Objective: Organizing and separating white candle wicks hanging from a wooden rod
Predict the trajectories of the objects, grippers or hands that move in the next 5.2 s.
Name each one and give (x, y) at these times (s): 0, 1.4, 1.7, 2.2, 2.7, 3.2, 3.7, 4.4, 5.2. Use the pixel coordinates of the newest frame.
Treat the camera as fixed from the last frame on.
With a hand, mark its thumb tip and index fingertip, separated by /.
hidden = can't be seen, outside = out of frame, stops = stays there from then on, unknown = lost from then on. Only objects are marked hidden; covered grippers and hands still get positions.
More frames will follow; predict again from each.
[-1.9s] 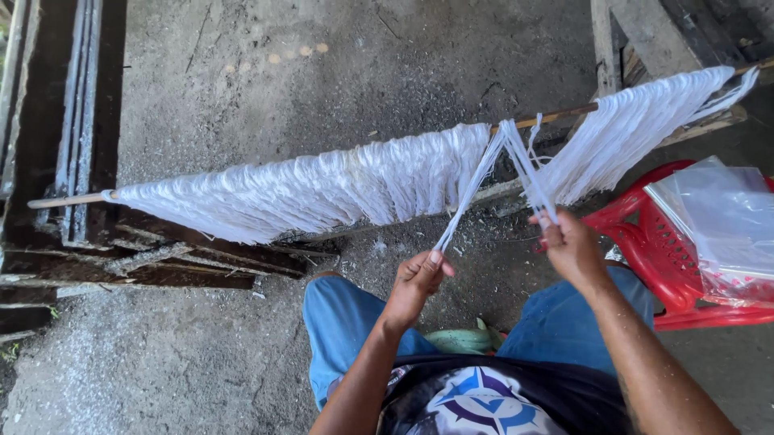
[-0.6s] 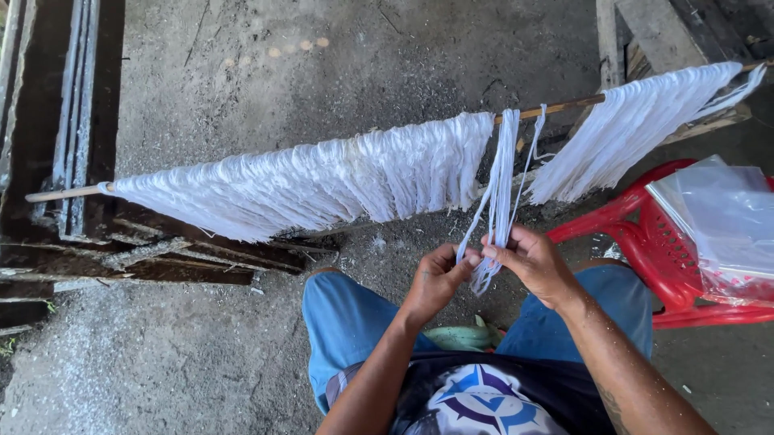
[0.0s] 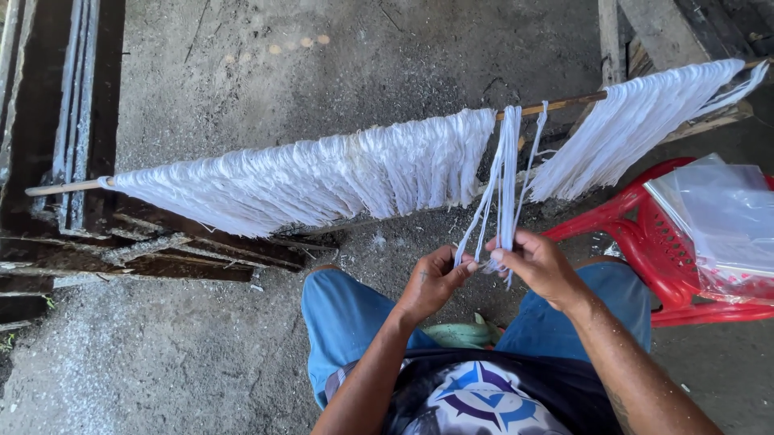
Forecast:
small bundle of white candle wicks: (505, 187) (512, 192) (541, 198) (509, 189) (509, 183) (513, 185) (511, 184) (528, 172) (508, 188)
left hand: (475, 264)/(473, 264) (451, 247)/(453, 250) (434, 228)/(434, 232) (498, 254)/(498, 247) (490, 240)/(489, 241) (481, 216)/(483, 221) (497, 231)/(496, 234) (460, 236)/(475, 246) (482, 259)/(478, 257)
right hand: (493, 255)/(490, 250) (503, 260)/(494, 262) (570, 276)/(564, 285) (492, 268)/(494, 262) (499, 232)/(503, 238) (505, 236)/(509, 244) (489, 238)/(493, 237) (539, 212)/(528, 214) (489, 248)/(492, 248)

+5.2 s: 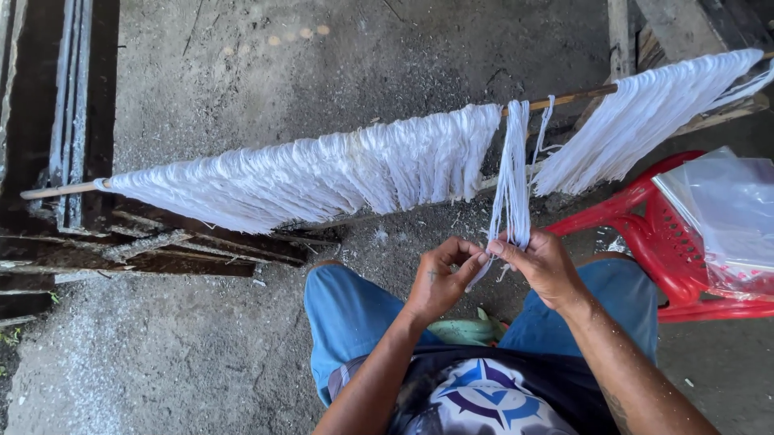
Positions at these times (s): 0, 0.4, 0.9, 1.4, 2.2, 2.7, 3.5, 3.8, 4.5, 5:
small bundle of white candle wicks: (514, 184) (516, 184) (512, 184) (544, 178) (510, 186) (515, 190) hidden hidden hidden hidden
small bundle of white candle wicks: hidden hidden hidden hidden hidden hidden (479, 157) (493, 144) (530, 141) (545, 144)
left hand: (486, 256)/(483, 254) (481, 258)/(481, 259) (485, 257)/(483, 258) (445, 214)/(454, 218) (493, 257)/(486, 256) (493, 280)/(493, 285) (484, 128)/(492, 105) (472, 130)/(475, 111) (501, 130)/(472, 116) (477, 141)/(469, 119)
right hand: (494, 246)/(497, 245) (502, 244)/(503, 242) (497, 232)/(496, 228) (555, 215)/(547, 209) (492, 251)/(489, 245) (511, 242)/(504, 243) (517, 162)/(510, 143) (512, 133)/(510, 125) (536, 126)/(535, 123) (552, 136)/(542, 133)

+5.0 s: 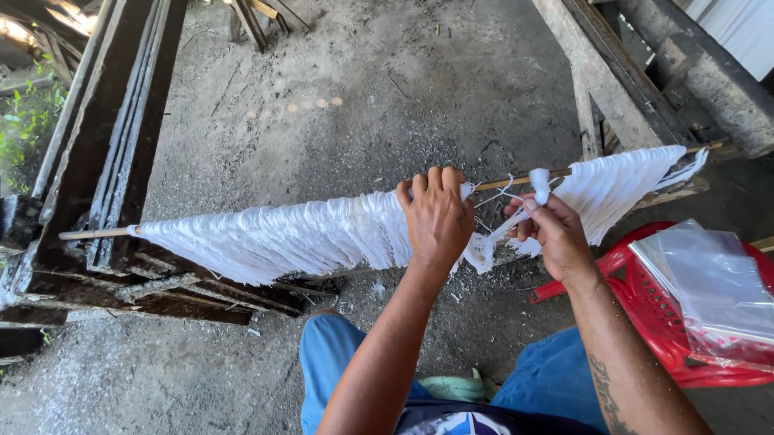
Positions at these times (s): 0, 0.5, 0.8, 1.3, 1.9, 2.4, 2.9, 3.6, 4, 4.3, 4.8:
small bundle of white candle wicks: (522, 210) (501, 206) (521, 201) (519, 205) (511, 232) (509, 254) (502, 247) (510, 248) (507, 249) (504, 251) (505, 236)
left hand: (464, 206)/(457, 187) (461, 196)/(464, 184) (478, 200)/(459, 184) (462, 205)/(457, 183) (485, 276)/(478, 245) (478, 243)/(489, 244) (487, 255)/(510, 263) (493, 268)/(467, 231) (513, 279)/(502, 267) (510, 289)/(504, 283) (476, 273)/(489, 273)
right hand: (528, 204)/(520, 201) (511, 193)/(499, 191) (523, 193)/(525, 200) (520, 216)/(512, 220) (496, 293)/(486, 290) (502, 319)/(485, 316) (484, 327)/(470, 332) (493, 323)/(487, 343) (489, 333)/(485, 342) (512, 288)/(510, 273) (555, 281)/(551, 286)

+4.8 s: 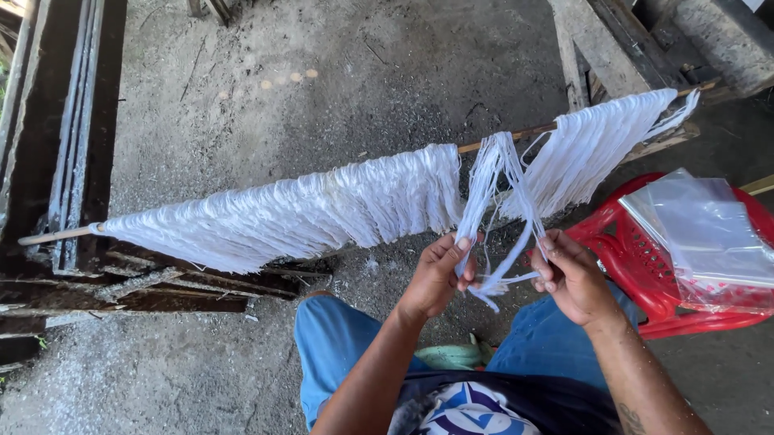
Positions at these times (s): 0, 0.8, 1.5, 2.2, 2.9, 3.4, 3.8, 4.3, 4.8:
small bundle of white candle wicks: (493, 199) (484, 215) (486, 212) (482, 212) (501, 194) (493, 209) (500, 209) (504, 201) (524, 198)
left hand: (465, 240)/(479, 239) (488, 257)/(493, 263) (482, 259)/(481, 261) (483, 274)/(482, 275) (436, 249)/(442, 255) (469, 263)/(460, 262) (442, 254)/(450, 248) (461, 272)/(469, 283) (463, 276)/(473, 282)
right hand: (546, 242)/(543, 247) (506, 284)/(499, 272) (493, 256)/(495, 251) (484, 255)/(481, 254) (532, 225)/(532, 240) (475, 254)/(483, 264) (503, 254)/(493, 253) (491, 251)/(485, 247) (523, 241)/(520, 243)

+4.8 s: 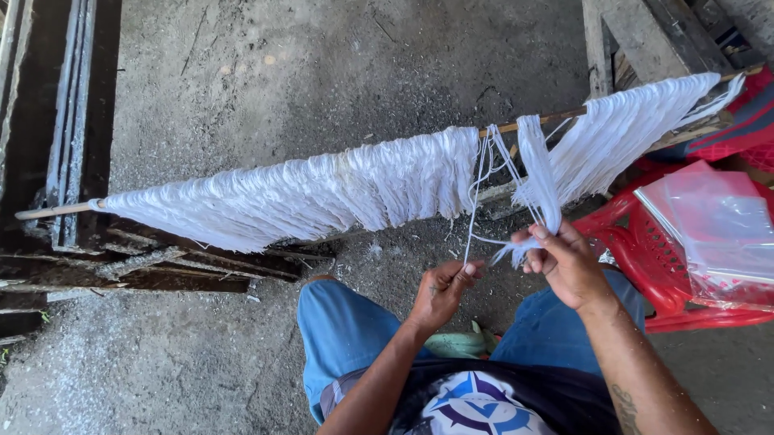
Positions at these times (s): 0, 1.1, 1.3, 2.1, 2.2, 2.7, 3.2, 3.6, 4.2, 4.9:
small bundle of white candle wicks: (541, 187) (516, 201) (509, 199) (511, 177) (516, 187) (505, 196) (527, 181) (519, 194) (518, 187) (527, 194)
left hand: (473, 266)/(483, 272) (466, 237)/(472, 245) (506, 203)/(512, 188) (481, 201)/(483, 199) (492, 208)/(493, 203) (513, 215)/(515, 207) (487, 204)/(503, 215) (517, 212)/(515, 215) (490, 216)/(496, 222) (499, 300)/(500, 303)
right hand: (536, 232)/(532, 233) (489, 275)/(487, 284) (475, 291)/(476, 286) (556, 201)/(550, 206) (553, 208)/(544, 213) (503, 278)/(499, 270) (531, 195)/(530, 193) (509, 221)/(511, 223) (537, 209)/(525, 219) (521, 226)/(505, 232)

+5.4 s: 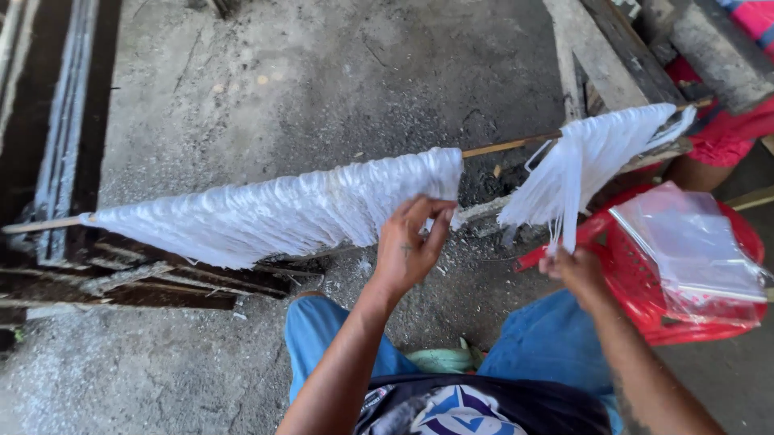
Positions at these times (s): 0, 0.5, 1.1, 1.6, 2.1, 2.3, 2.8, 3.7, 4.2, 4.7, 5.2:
small bundle of white candle wicks: hidden (451, 189) (495, 191) (518, 203) (484, 216) (487, 210) (491, 210) (480, 217) (482, 203) (481, 193) (489, 204)
left hand: (452, 216)/(455, 208) (436, 171)/(446, 144) (445, 177)/(445, 152) (486, 248)/(491, 222) (480, 238)/(485, 242) (490, 245)/(487, 243) (484, 242)/(483, 246) (473, 258)/(472, 257) (458, 243)/(457, 245) (443, 245)/(445, 236) (449, 248)/(454, 249)
right hand: (558, 247)/(550, 256) (461, 176)/(458, 168) (481, 206)/(466, 214) (515, 269)/(502, 253) (474, 284)/(461, 282) (494, 249)/(488, 237) (520, 236)/(518, 230) (490, 240)/(481, 243) (504, 238)/(490, 234) (533, 222)/(523, 226) (501, 242)/(492, 237)

